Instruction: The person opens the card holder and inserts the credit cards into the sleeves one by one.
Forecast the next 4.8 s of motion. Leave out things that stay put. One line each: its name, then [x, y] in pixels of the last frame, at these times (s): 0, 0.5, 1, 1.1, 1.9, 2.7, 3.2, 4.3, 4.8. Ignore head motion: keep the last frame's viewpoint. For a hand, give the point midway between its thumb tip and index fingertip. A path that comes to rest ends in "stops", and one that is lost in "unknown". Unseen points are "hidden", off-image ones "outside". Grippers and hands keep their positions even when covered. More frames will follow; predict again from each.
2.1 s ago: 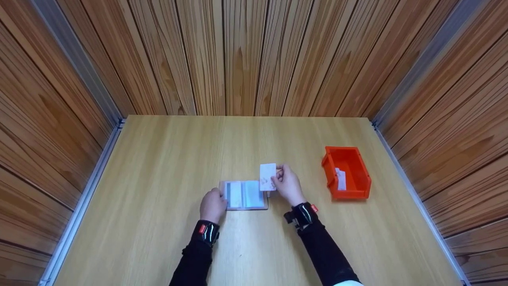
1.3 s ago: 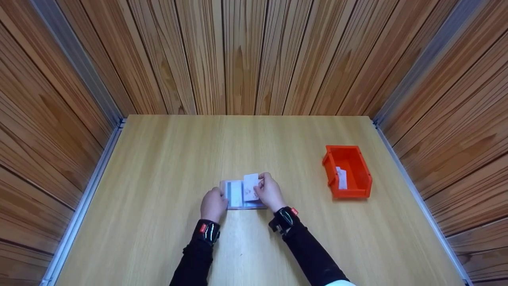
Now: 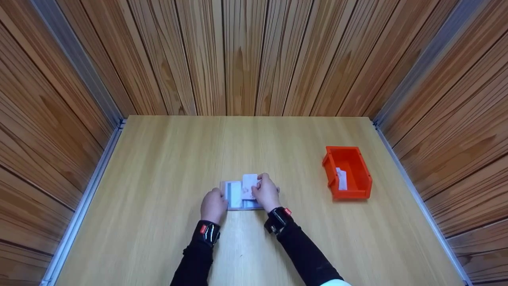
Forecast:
white patterned card: [250, 187] [250, 188] [247, 192] [247, 192] [243, 194] [237, 194] stops
right hand: [259, 183] [258, 185] [256, 189] [256, 190] [253, 190] [247, 193] [245, 195] [245, 195] [251, 190]

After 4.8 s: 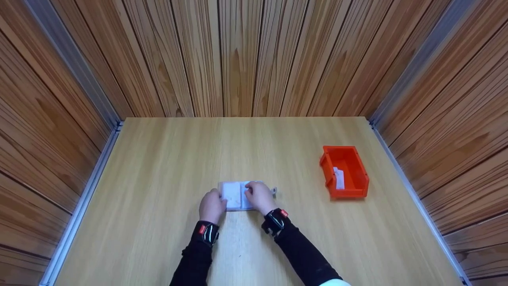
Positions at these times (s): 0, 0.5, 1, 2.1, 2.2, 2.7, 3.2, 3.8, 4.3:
right hand: [250, 190] [265, 183] [290, 175] [337, 166] [340, 166] [346, 173] [345, 178] stops

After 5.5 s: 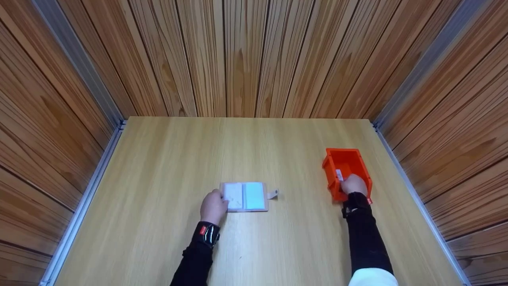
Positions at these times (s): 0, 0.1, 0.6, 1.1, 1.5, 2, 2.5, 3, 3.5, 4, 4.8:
white patterned card: [341, 178] [341, 178] [341, 175] [340, 174] [343, 174] [348, 168] [349, 159] [339, 154] [326, 158] [312, 162] [293, 167]
right hand: [346, 182] [346, 182] [347, 178] [347, 177] [352, 175] [360, 168] [362, 160] [352, 155] [338, 158] [325, 163] [305, 169]

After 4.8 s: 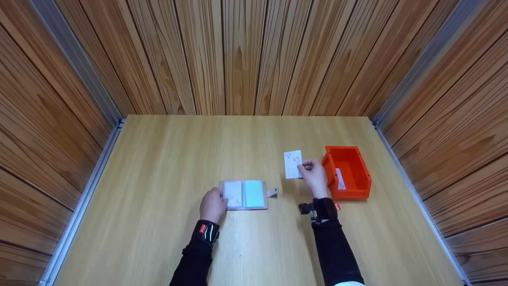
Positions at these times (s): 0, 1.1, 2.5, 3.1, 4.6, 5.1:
white patterned card: [293, 164] [272, 175] [252, 184] [251, 185] [239, 190] [236, 193]
left hand: [228, 199] [229, 199] [248, 183] [247, 184] [237, 188] [235, 190]
right hand: [305, 166] [284, 176] [264, 185] [262, 187] [265, 191] [264, 195]

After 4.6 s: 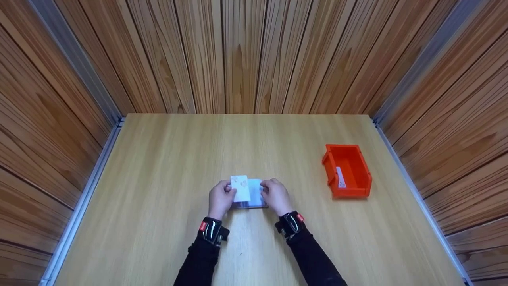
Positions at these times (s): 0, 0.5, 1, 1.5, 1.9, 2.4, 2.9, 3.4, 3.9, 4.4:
white patterned card: [240, 188] [237, 191] [237, 192] [238, 192] [238, 192] [240, 192] [242, 192] [246, 192] [251, 192] [252, 192]
left hand: [237, 187] [235, 189] [235, 190] [237, 192] [237, 192] [239, 191] [241, 191] [244, 192] [248, 196] [248, 197]

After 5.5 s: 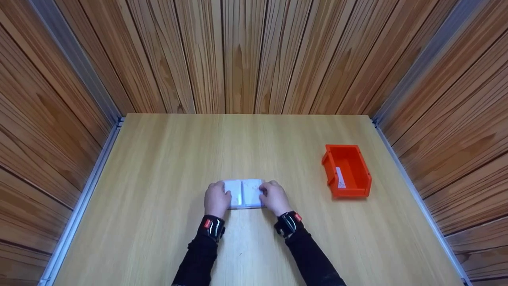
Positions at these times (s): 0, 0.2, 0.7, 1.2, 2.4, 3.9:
right hand: [264, 193] [264, 193] [264, 193] [265, 188] [262, 181] [250, 174]

